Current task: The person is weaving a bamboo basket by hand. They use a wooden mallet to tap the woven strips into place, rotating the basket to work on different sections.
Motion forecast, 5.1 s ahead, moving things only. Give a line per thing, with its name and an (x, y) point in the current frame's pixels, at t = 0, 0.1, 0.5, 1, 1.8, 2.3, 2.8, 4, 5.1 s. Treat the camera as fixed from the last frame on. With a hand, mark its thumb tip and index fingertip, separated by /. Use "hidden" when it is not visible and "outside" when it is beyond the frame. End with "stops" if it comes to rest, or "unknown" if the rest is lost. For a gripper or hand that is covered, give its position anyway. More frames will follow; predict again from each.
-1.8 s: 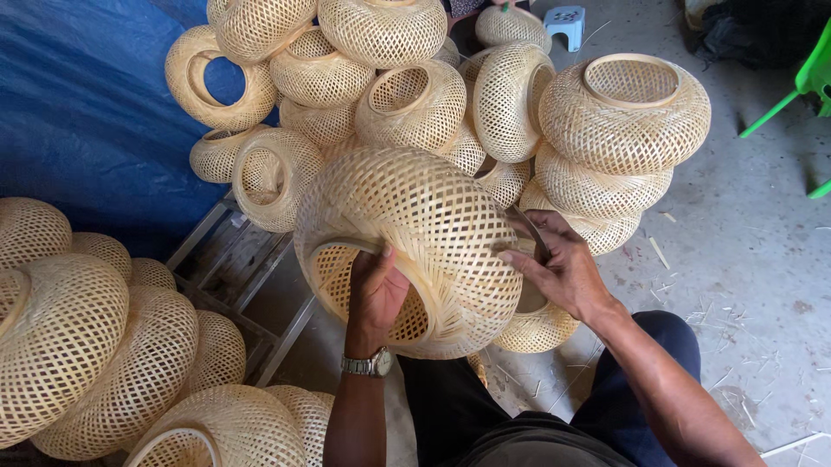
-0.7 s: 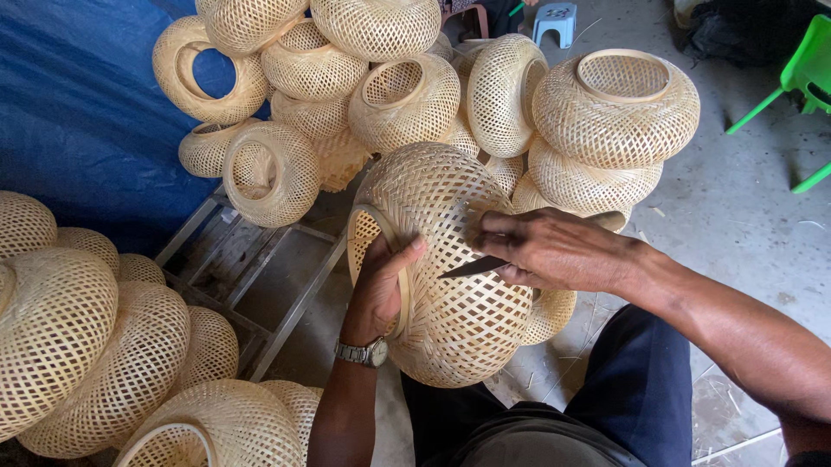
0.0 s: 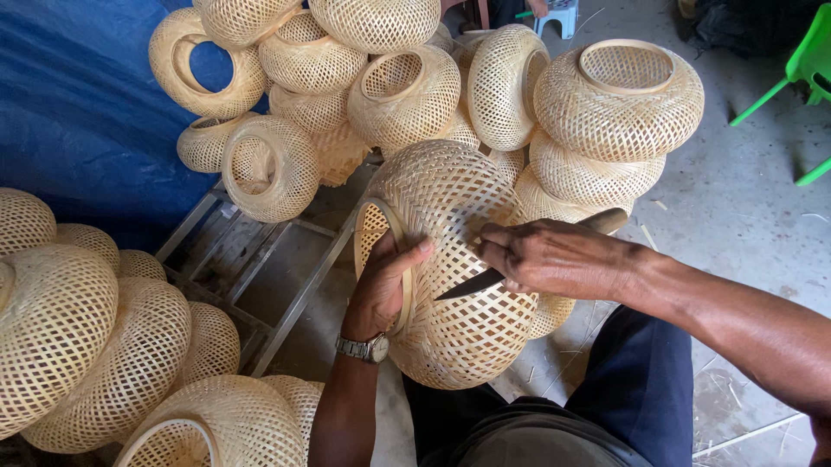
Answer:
round woven bamboo basket: (444, 263) (444, 264) (438, 254) (427, 232) (382, 226) (388, 253) (379, 261) (390, 261) (389, 260)
wooden-handled knife: (534, 257) (533, 257) (581, 238) (562, 267) (546, 251) (540, 267) (554, 276) (568, 276) (591, 223)
left hand: (426, 244)/(427, 235) (425, 244)/(425, 232) (403, 240)/(408, 212) (413, 249)/(403, 213) (422, 264)/(396, 231) (412, 291)/(410, 263) (418, 296)/(406, 261) (411, 301)/(404, 262) (401, 299)/(395, 256)
right hand: (521, 256)/(493, 238) (512, 275)/(489, 248) (535, 236)/(529, 219) (499, 266)/(501, 250) (505, 244)/(502, 201) (479, 275)/(492, 222) (517, 256)/(506, 226) (483, 293)/(459, 227) (555, 189)/(542, 178)

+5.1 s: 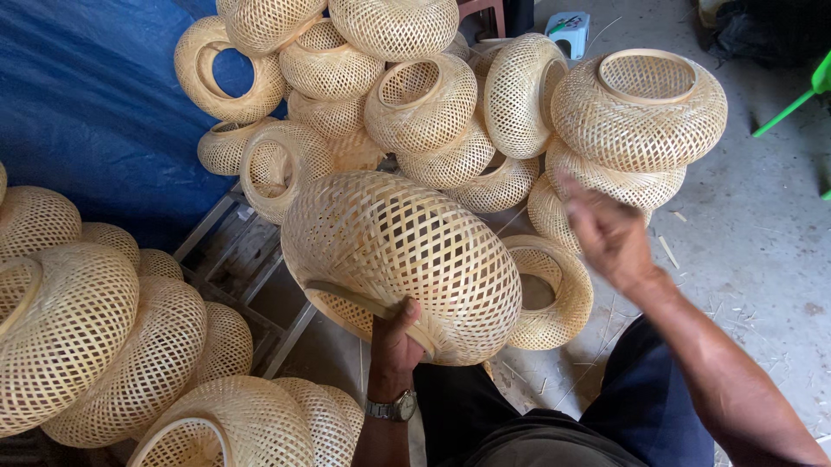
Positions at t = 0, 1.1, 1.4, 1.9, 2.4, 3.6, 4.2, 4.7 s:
round woven bamboo basket: (401, 267) (418, 242) (413, 240) (447, 266) (450, 268) (432, 242) (415, 232) (430, 238)
wooden-handled knife: (608, 236) (553, 285) (551, 283) (563, 251) (572, 249) (601, 289) (584, 290) (623, 238)
left hand: (413, 307)/(407, 263) (400, 286)/(393, 259) (405, 289)/(396, 261) (397, 263)/(407, 235) (401, 261)/(403, 222) (402, 262)/(396, 230) (415, 265)/(400, 236) (402, 264)/(394, 232)
right hand: (572, 200)/(559, 190) (482, 290)/(481, 257) (484, 290)/(485, 263) (511, 281)/(494, 257) (526, 266)/(497, 250) (541, 262)/(515, 248) (495, 285)/(492, 218) (579, 200)/(580, 168)

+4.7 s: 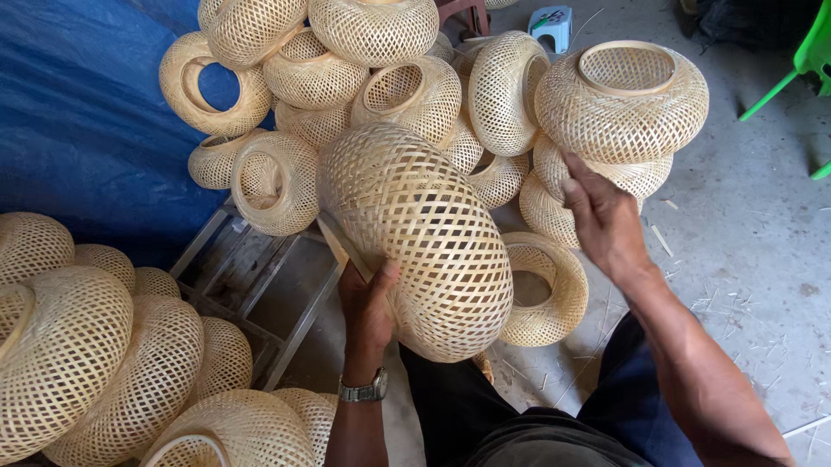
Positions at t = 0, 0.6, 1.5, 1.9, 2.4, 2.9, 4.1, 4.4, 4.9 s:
round woven bamboo basket: (415, 241) (450, 233) (405, 231) (398, 250) (401, 258) (429, 266) (429, 264) (423, 264) (392, 244)
wooden-handled knife: (605, 231) (578, 251) (566, 268) (542, 280) (546, 275) (551, 268) (538, 270) (546, 274) (577, 273)
left hand: (389, 269)/(380, 238) (413, 251)/(408, 221) (458, 286)/(432, 251) (465, 303)/(449, 282) (411, 270)/(406, 253) (403, 284)/(402, 253) (401, 283)/(408, 256) (393, 282)/(393, 250) (415, 286)/(399, 253)
right hand: (559, 196)/(559, 164) (518, 262)/(506, 238) (507, 255)/(516, 202) (486, 291)/(497, 212) (489, 286)/(490, 231) (495, 304)/(478, 260) (482, 315)/(470, 279) (494, 297)/(475, 258) (495, 284)/(486, 249)

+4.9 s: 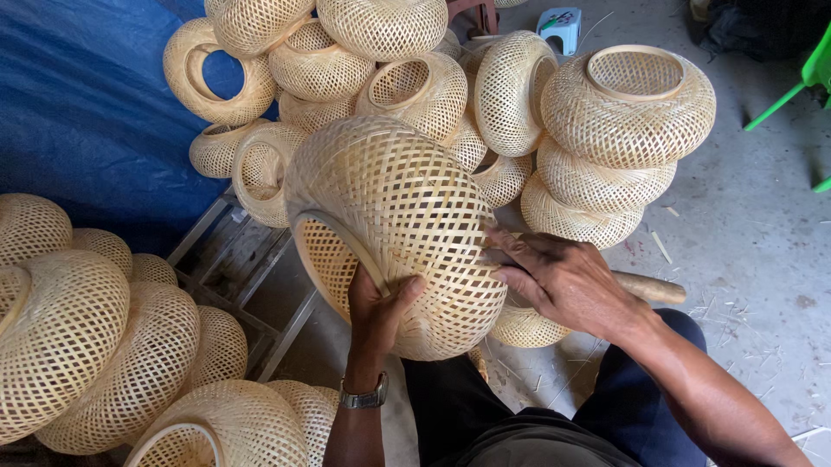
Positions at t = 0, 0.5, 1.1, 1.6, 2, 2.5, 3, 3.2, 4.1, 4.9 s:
round woven bamboo basket: (396, 237) (388, 232) (393, 243) (399, 241) (400, 234) (398, 232) (381, 227) (382, 229) (386, 232) (396, 238)
wooden-handled knife: (583, 274) (582, 274) (576, 282) (570, 266) (579, 275) (595, 287) (596, 287) (592, 291) (594, 289) (582, 284)
right hand: (499, 282)/(491, 247) (488, 288)/(485, 216) (483, 285)/(467, 248) (527, 238)/(512, 228) (526, 260)/(520, 203) (501, 286)/(491, 218) (499, 283)/(490, 215) (502, 285)/(478, 227) (498, 281)/(481, 223) (504, 288)/(478, 249)

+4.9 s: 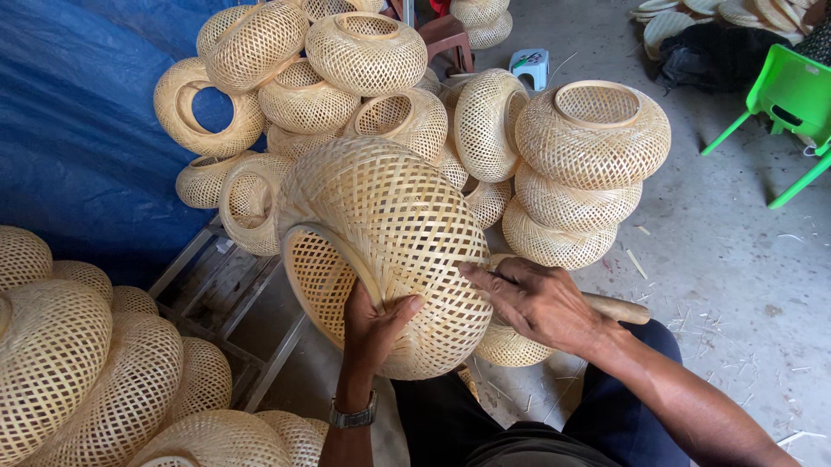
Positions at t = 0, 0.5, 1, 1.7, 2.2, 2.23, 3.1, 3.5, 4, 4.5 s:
round woven bamboo basket: (384, 258) (404, 271) (391, 251) (412, 271) (419, 280) (420, 281) (423, 288) (422, 288) (418, 287) (415, 287)
wooden-handled knife: (561, 296) (577, 261) (573, 299) (543, 280) (533, 282) (534, 282) (528, 288) (526, 287) (520, 285) (514, 284)
left hand: (416, 298)/(398, 264) (403, 298)/(392, 262) (408, 294)/(395, 264) (397, 300)/(388, 260) (394, 304)/(390, 270) (394, 304)/(392, 270) (390, 306)/(393, 272) (389, 307)/(388, 274) (385, 308)/(388, 273) (381, 308)/(386, 276)
right hand: (489, 303)/(463, 266) (532, 238)/(520, 212) (498, 292)/(487, 232) (483, 307)/(464, 280) (467, 309)/(455, 279) (466, 309)/(454, 279) (464, 312)/(452, 283) (459, 309)/(449, 284) (456, 309)/(447, 285) (451, 309)/(440, 282)

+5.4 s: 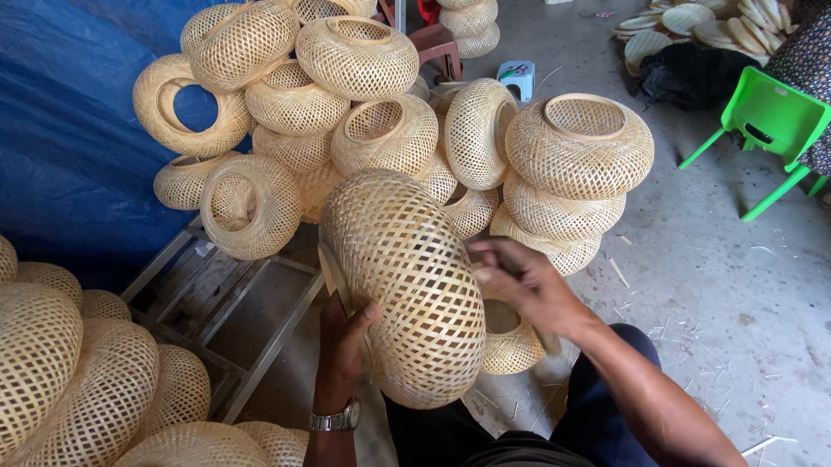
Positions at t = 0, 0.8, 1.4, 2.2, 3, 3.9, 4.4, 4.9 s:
round woven bamboo basket: (403, 288) (397, 263) (411, 281) (413, 287) (377, 261) (388, 267) (379, 262) (361, 253)
wooden-handled knife: (522, 298) (556, 335) (522, 289) (519, 297) (553, 319) (543, 311) (561, 308) (575, 300)
left hand: (372, 307)/(370, 273) (396, 297)/(389, 266) (419, 302)/(416, 276) (426, 300)/(422, 275) (423, 295)/(394, 261) (426, 298)/(401, 267) (414, 299)/(386, 264) (416, 304)/(388, 270)
right hand: (479, 276)/(470, 255) (519, 313)/(507, 307) (471, 334)/(456, 289) (468, 342)/(454, 301) (488, 320)/(476, 277) (480, 318)/(461, 288) (486, 301)/(481, 248) (482, 301)/(473, 235)

